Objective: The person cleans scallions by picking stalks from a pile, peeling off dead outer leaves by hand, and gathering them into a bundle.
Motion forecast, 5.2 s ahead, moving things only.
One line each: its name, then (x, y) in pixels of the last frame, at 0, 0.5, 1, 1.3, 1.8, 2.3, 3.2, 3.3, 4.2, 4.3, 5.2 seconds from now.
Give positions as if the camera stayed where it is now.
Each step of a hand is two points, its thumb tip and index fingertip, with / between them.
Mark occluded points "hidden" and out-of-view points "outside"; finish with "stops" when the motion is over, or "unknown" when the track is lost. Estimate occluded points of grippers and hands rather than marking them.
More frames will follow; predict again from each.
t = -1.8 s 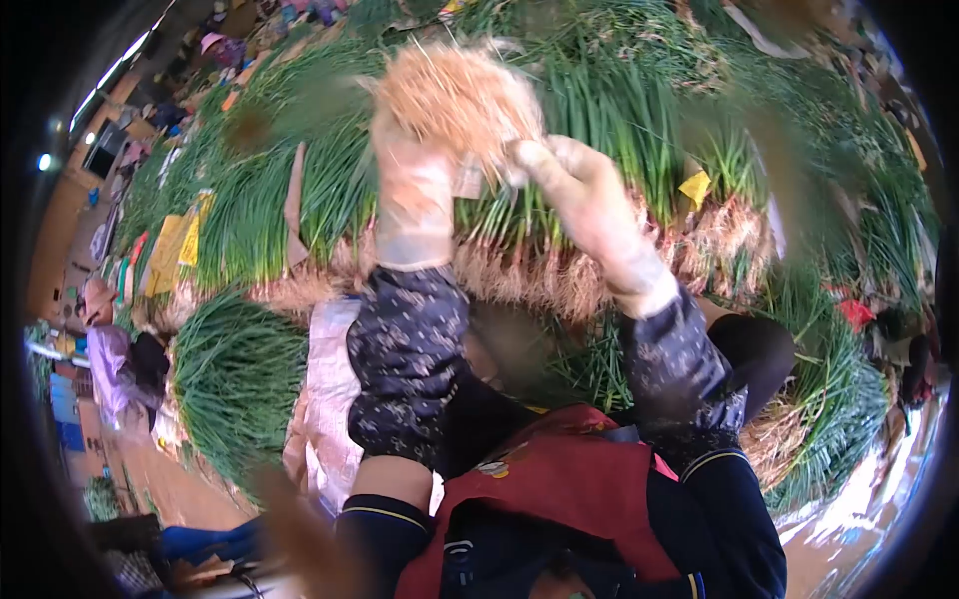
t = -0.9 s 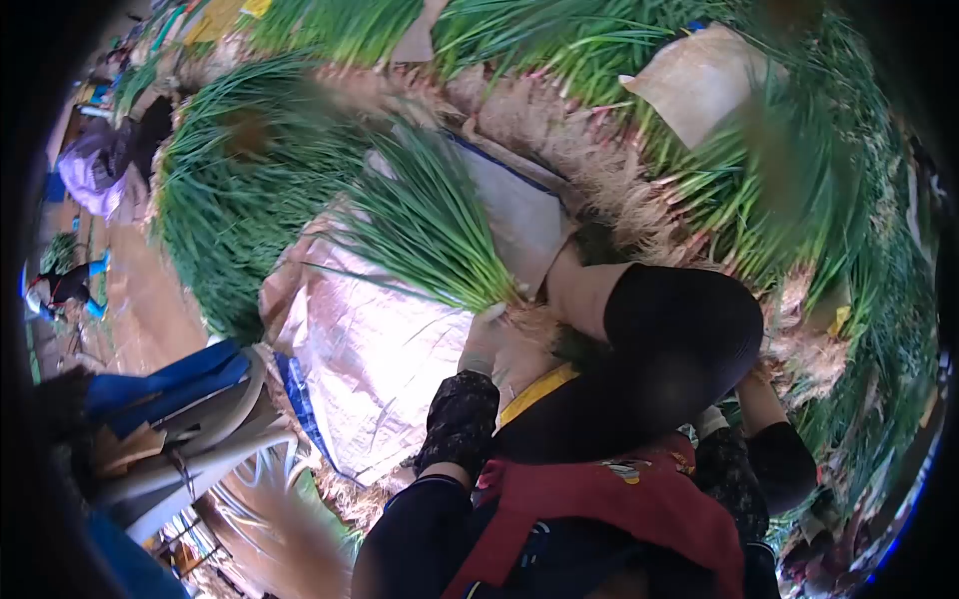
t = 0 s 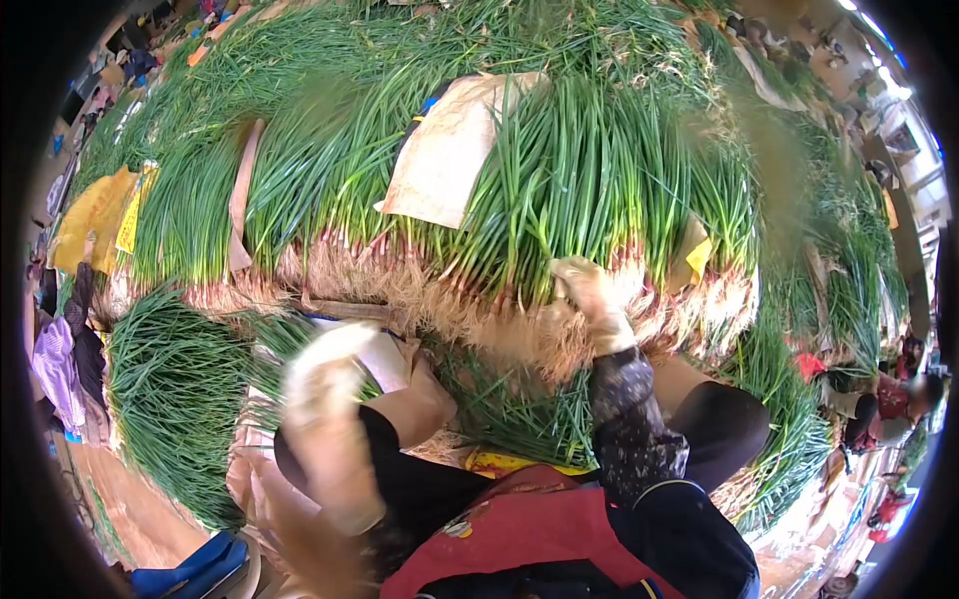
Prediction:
bunch of green scallions: hidden (529, 307) (501, 249) (509, 267) (521, 304) (466, 290) (498, 299) (501, 296) (522, 289) (530, 289) (471, 279)
left hand: (363, 365)/(363, 343) (536, 370)/(554, 372) (516, 269)/(499, 265) (504, 293)/(495, 285) (516, 351)/(529, 360) (495, 341)/(500, 334) (505, 330)/(514, 339) (502, 334)/(518, 343) (523, 338)/(541, 339) (531, 340)/(548, 340) (503, 325)/(502, 308)
right hand: (552, 270)/(550, 276) (532, 327)/(520, 332) (547, 423)/(556, 419) (515, 291)/(525, 280) (528, 318)/(513, 332) (560, 420)/(562, 414) (520, 305)/(512, 315) (531, 301)/(519, 313) (542, 377)/(539, 369) (554, 382)/(545, 373) (537, 287)/(556, 294)

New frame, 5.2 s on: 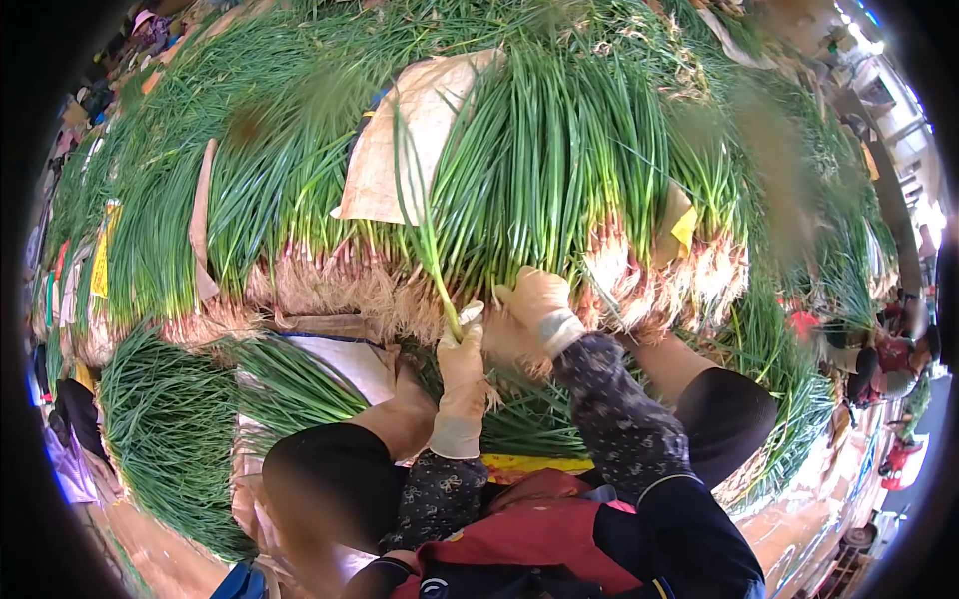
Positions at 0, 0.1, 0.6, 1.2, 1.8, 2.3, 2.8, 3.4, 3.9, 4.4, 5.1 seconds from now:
bunch of green scallions: (439, 280) (442, 277) (497, 292) (493, 298) (496, 296) (494, 298) (452, 294) (441, 294) (473, 301) (453, 294) (472, 298)
left hand: (479, 326)/(476, 307) (481, 327)/(479, 310) (515, 342)/(522, 340) (502, 349)/(523, 351) (507, 368)/(527, 370) (506, 355)/(520, 359) (467, 337)/(487, 340) (477, 322)/(475, 312) (506, 343)/(507, 336) (472, 328)/(487, 326) (508, 332)/(508, 327)
right hand: (512, 280)/(533, 284) (508, 277)/(523, 281) (519, 308)/(511, 296) (569, 341)/(571, 340) (526, 313)/(515, 322) (520, 314)/(506, 320) (534, 373)/(535, 369) (510, 268)/(517, 271) (509, 296)/(502, 294) (539, 346)/(529, 322) (509, 317)/(508, 321)

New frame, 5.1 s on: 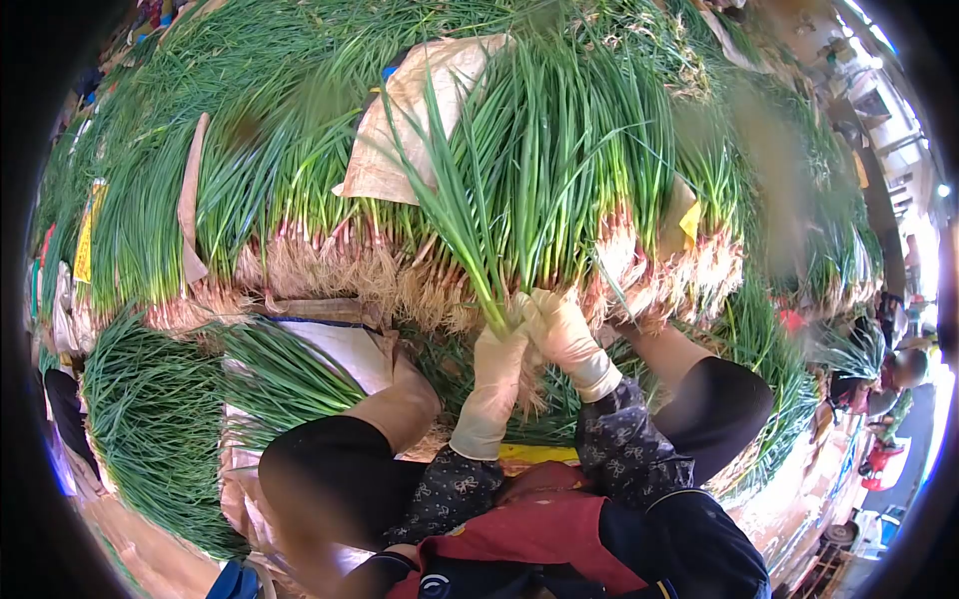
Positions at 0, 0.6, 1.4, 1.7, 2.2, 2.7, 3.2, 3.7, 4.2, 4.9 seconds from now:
bunch of green scallions: (485, 282) (517, 281) (515, 275) (521, 272) (459, 276) (488, 275) (500, 280) (463, 276) (489, 274) (503, 282)
left hand: (524, 317)/(522, 313) (533, 330)/(543, 330) (546, 332)/(558, 329) (537, 333)/(559, 352) (498, 314)/(509, 309) (527, 320)/(533, 320) (532, 333)/(542, 337) (511, 317)/(517, 305) (531, 316)/(533, 316) (534, 329)/(543, 327)
right hand: (523, 302)/(522, 307) (554, 278)/(538, 288) (735, 230)/(726, 223) (538, 304)/(518, 285) (564, 372)/(582, 373) (530, 311)/(524, 302) (537, 275)/(525, 283) (552, 380)/(567, 374) (536, 297)/(531, 290) (556, 287)/(534, 291)

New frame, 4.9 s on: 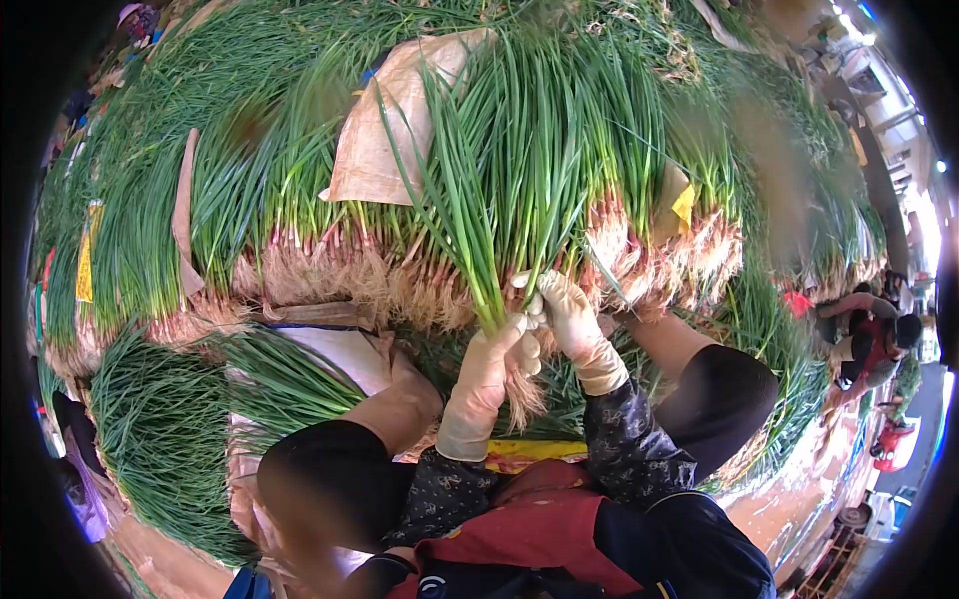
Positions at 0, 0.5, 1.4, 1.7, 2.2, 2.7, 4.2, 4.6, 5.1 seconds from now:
bunch of green scallions: (487, 277) (457, 274) (474, 270) (463, 267) (464, 270) (494, 279) (481, 276) (474, 260) (498, 277)
left hand: (520, 323)/(531, 321) (499, 311)/(502, 308) (500, 309)/(516, 311) (506, 313)/(506, 302) (506, 297)/(508, 295) (530, 327)/(530, 328) (518, 327)/(512, 315) (522, 320)/(520, 305) (546, 328)/(544, 320)
right hand: (541, 279)/(519, 284) (587, 330)/(587, 329) (543, 318)/(546, 312) (544, 254)/(556, 264) (500, 271)/(515, 268) (612, 289)/(613, 299) (582, 312)/(582, 313) (560, 244)/(575, 255) (539, 292)/(524, 289)

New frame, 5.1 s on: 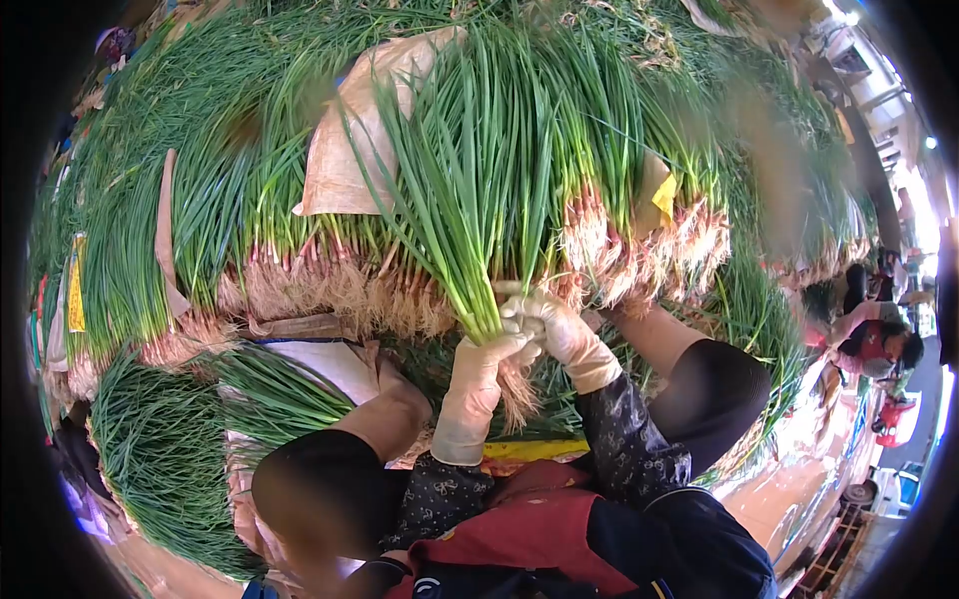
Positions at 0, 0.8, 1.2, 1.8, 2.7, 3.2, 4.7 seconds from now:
bunch of green scallions: (470, 285) (435, 278) (455, 279) (474, 290) (450, 283) (424, 275) (488, 290)
left hand: (521, 335)/(519, 327) (488, 324)/(488, 314) (507, 329)/(507, 326) (505, 342)/(520, 341) (489, 329)/(496, 338) (477, 318)/(482, 312) (512, 346)/(525, 345)
right hand: (513, 299)/(499, 294) (556, 326)/(576, 331) (502, 309)/(509, 306) (566, 278)/(558, 290) (533, 336)/(531, 330) (505, 236)/(531, 242) (564, 262)/(553, 269)

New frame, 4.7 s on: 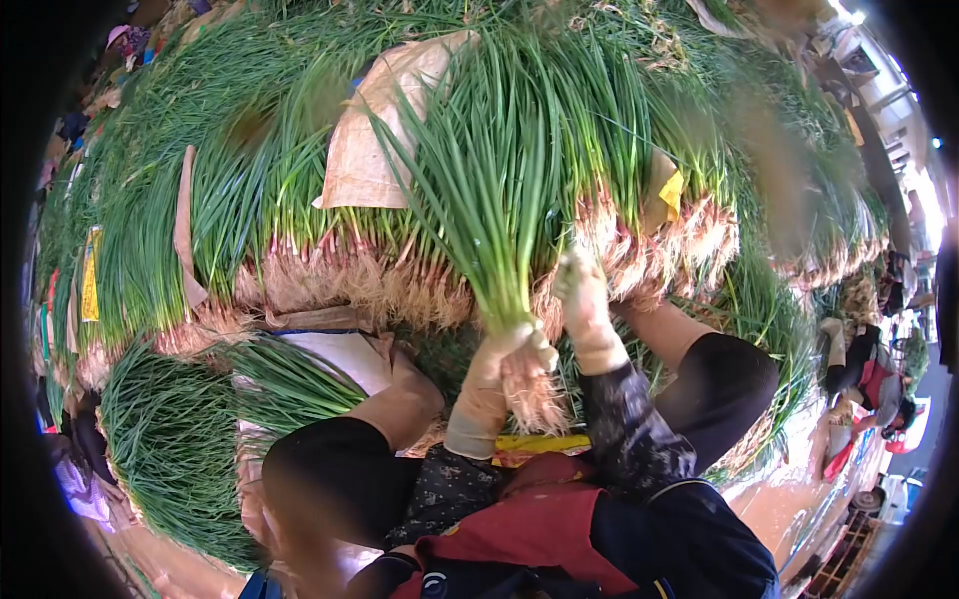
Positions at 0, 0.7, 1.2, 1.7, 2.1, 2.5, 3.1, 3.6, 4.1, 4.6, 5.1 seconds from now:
bunch of green scallions: (501, 276) (434, 268) (466, 275) (434, 271) (423, 270) (434, 270) (470, 273) (432, 271) (452, 272) (470, 274) (469, 269)
left hand: (523, 330)/(536, 329) (490, 308)/(492, 303) (508, 324)/(512, 321) (481, 307)/(484, 300) (472, 303)/(472, 294) (485, 304)/(489, 295) (513, 319)/(518, 322) (482, 308)/(482, 299) (502, 310)/(508, 304) (508, 324)/(516, 319) (503, 321)/(510, 317)
right hand: (574, 251)/(564, 258) (507, 279)/(518, 282) (504, 285)/(502, 289) (590, 349)/(606, 350) (499, 250)/(518, 253) (514, 261)/(528, 258) (501, 284)/(509, 296) (561, 356)/(589, 360) (516, 280)/(511, 282) (538, 254)/(519, 267) (556, 276)/(548, 280)

